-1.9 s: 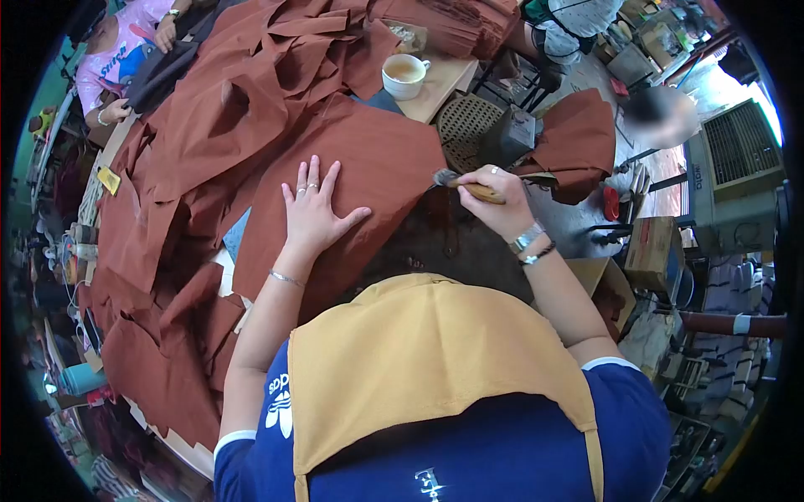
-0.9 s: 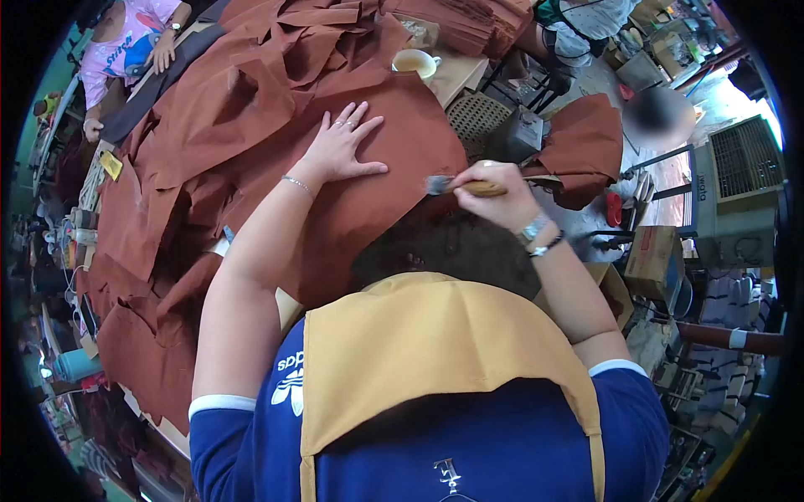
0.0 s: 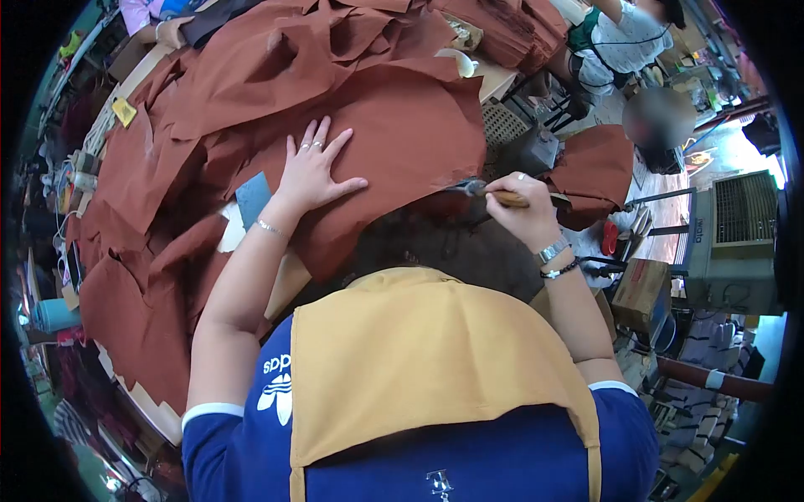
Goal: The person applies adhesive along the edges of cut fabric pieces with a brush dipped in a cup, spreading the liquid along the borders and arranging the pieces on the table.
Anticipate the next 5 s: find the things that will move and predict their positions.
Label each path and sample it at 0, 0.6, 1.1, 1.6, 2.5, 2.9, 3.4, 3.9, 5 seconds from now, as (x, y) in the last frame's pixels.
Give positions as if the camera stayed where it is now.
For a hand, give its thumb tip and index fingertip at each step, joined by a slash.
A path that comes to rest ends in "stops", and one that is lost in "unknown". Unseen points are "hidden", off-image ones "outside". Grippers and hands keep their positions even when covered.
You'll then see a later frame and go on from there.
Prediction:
wooden-handled glue brush: (495, 195) (459, 206) (422, 210) (402, 220) (485, 44) (588, 30) (396, 218) (405, 215) (593, 169)
rust-brown fabric piece: (374, 153) (367, 159) (373, 157) (377, 162) (383, 157) (385, 155) (381, 155) hidden outside
right hand: (490, 196)/(491, 188) (456, 208)/(456, 199) (411, 215)/(411, 205) (398, 227)/(396, 217) (479, 53)/(477, 45) (581, 32)/(579, 24) (389, 224)/(385, 212) (401, 220)/(395, 211) (587, 164)/(585, 156)

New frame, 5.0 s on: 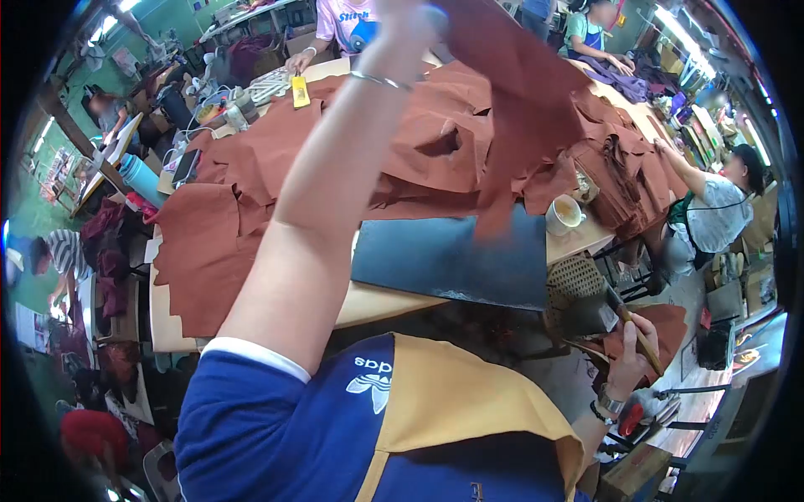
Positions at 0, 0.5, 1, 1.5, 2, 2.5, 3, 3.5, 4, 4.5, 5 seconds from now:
wooden-handled glue brush: (633, 329) (615, 302) (596, 276) (595, 287) (638, 297) (560, 254) (508, 228) (604, 265) (613, 242) (573, 304) (637, 255)
rust-brown fabric piece: (521, 88) (353, 135) (378, 145) stops
rust-brown fabric piece: (207, 251) (207, 251) (195, 261) (211, 245) (333, 151) (425, 220) (439, 224) (484, 251) (471, 263) (468, 261) (483, 260)
left hand: outside/(405, 1) (341, 156)/(338, 161) (225, 207)/(205, 207) (224, 206)/(213, 207) (344, 191)/(350, 185) (426, 222)/(426, 194) (420, 273)/(420, 231) (461, 281)/(469, 239) (433, 266)/(422, 222) unknown
right hand: (630, 324)/(631, 317) (612, 303)/(613, 296) (593, 275)/(595, 266) (583, 283)/(587, 277) (631, 283)/(629, 276) (532, 260)/(552, 251) (484, 243)/(500, 229) (584, 268)/(591, 266) (611, 240)/(610, 237) (554, 293)/(568, 297) (632, 243)/(631, 237)

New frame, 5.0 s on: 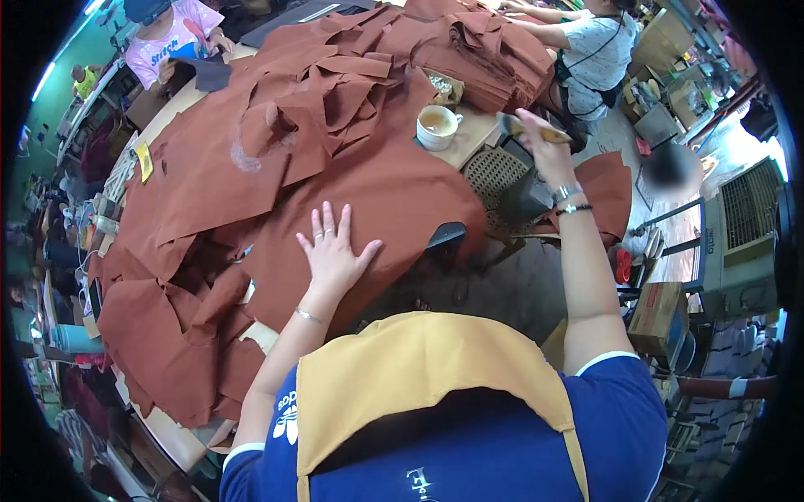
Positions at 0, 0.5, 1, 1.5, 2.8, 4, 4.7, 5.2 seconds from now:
wooden-handled glue brush: (534, 129) (464, 104) (492, 169) (486, 246) (469, 243) (433, 259) (388, 274) (382, 284)
right hand: (521, 121)/(519, 114) (450, 109)/(454, 105) (487, 167)/(481, 161) (480, 249)/(483, 243) (465, 246)/(467, 241) (424, 257)/(425, 252) (380, 277)/(379, 269) (379, 290)/(375, 281)

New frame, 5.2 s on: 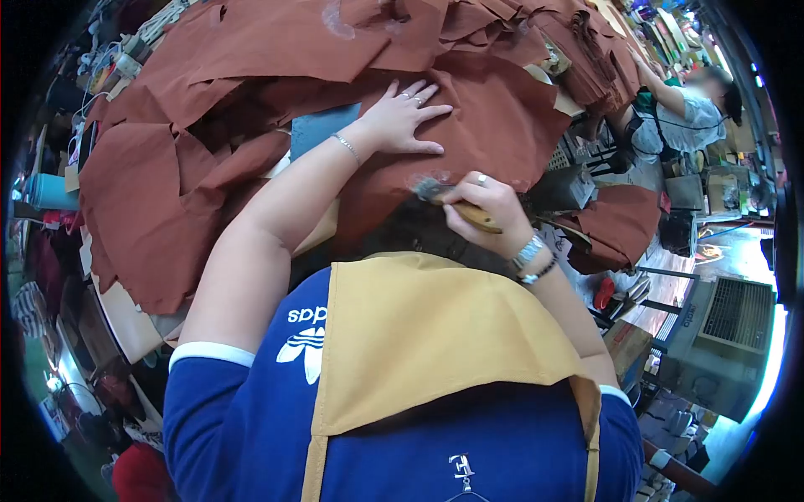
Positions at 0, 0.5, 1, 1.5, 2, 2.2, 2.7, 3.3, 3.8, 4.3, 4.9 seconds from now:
wooden-handled glue brush: (457, 206) (483, 212) (581, 155) (624, 156) (600, 137) (578, 123) (558, 125) (573, 149) (529, 113) (494, 54) (568, 114)
rust-brown fabric piece: (452, 138) (446, 132) (460, 104) outside (209, 42) stops
rust-brown fabric piece: (141, 201) (141, 201) (141, 201) (141, 201) (141, 201) (141, 201) (141, 201) (162, 191) (136, 189) (94, 123) (266, 90)
left hand: (437, 153)/(448, 106) (419, 116)/(386, 73) (419, 15)/(417, 27) (111, 37)/(114, 43) (518, 134)/(495, 132) (636, 473)/(633, 449) (444, 464)/(430, 415) (88, 173)/(86, 184) (99, 96)/(89, 72) unknown
right hand: (450, 211)/(451, 201) (475, 214)/(474, 206) (572, 156)/(576, 146) (620, 155)/(625, 146) (589, 128)/(591, 120) (568, 121)/(567, 114) (548, 119)/(546, 114) (566, 141)/(560, 130) (517, 106)/(508, 106) (440, 90)/(482, 56) (517, 126)/(551, 109)

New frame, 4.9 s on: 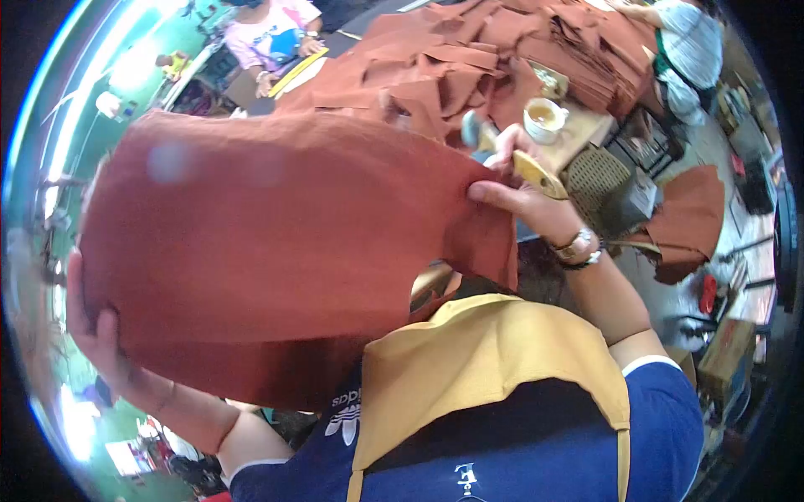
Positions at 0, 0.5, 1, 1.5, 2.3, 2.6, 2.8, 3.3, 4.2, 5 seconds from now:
wooden-handled glue brush: (515, 158) (552, 152) (548, 162) (549, 168) (561, 175) (563, 171) (563, 174) (571, 175) (605, 148) (563, 97)
rust-brown fabric piece: (289, 232) (414, 212) (404, 227) (416, 240) (428, 240) (434, 244) (447, 235) (451, 234) (459, 221) (460, 225)
rust-brown fabric piece: hidden (250, 272) (250, 272) (250, 272) (276, 263) (230, 276) (256, 279) stops
left hand: (99, 308)/(79, 258) (330, 188)/(322, 170) (329, 208)/(333, 209) (333, 230)/(337, 232) (244, 239)/(250, 240) (128, 300)/(137, 296) (176, 297)/(159, 317) (421, 244)/(394, 217) (409, 204)/(383, 177) (470, 239)/(445, 202)
right hand: (470, 193)/(500, 162) (528, 163)/(545, 154) (545, 170)/(540, 162) (549, 174)/(542, 170) (546, 178)/(554, 178) (546, 177)/(554, 174) (548, 177)/(556, 177) (555, 176)/(563, 176) (589, 159)/(594, 154) (557, 104)/(555, 100)

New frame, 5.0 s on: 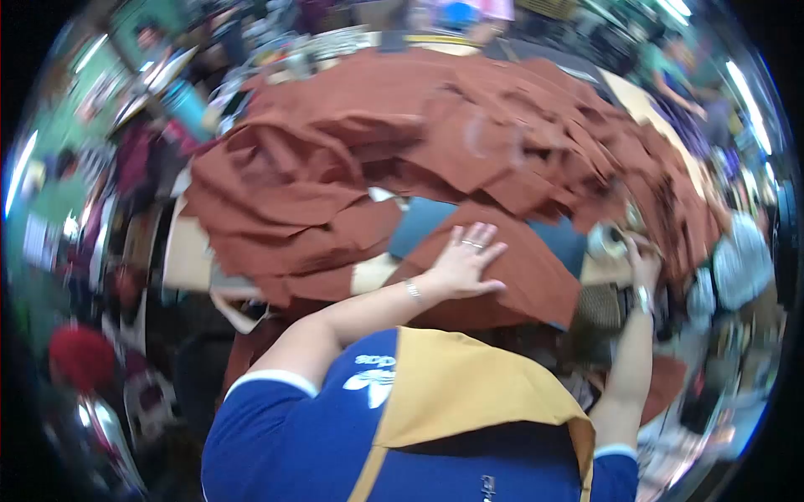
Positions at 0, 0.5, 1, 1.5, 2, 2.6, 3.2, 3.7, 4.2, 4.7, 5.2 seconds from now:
wooden-handled glue brush: (634, 240) (622, 292) (617, 352) (574, 338) (576, 343) (576, 339) (585, 350) (577, 345) (558, 348) (638, 306) (643, 241)
rust-brown fabric piece: (496, 270) (491, 272) (485, 274) (493, 272) (501, 270) (512, 273) (522, 275) (521, 269) (517, 270) (528, 268) (524, 263)
right hand: (627, 240)/(627, 236) (616, 289)/(619, 282) (618, 353)/(621, 344) (569, 337)/(576, 332) (571, 346)/(576, 340) (570, 340)/(575, 334) (579, 349)/(585, 345) (572, 343)/(579, 339) (552, 347)/(559, 344) (631, 298)/(635, 297) (635, 238)/(638, 235)

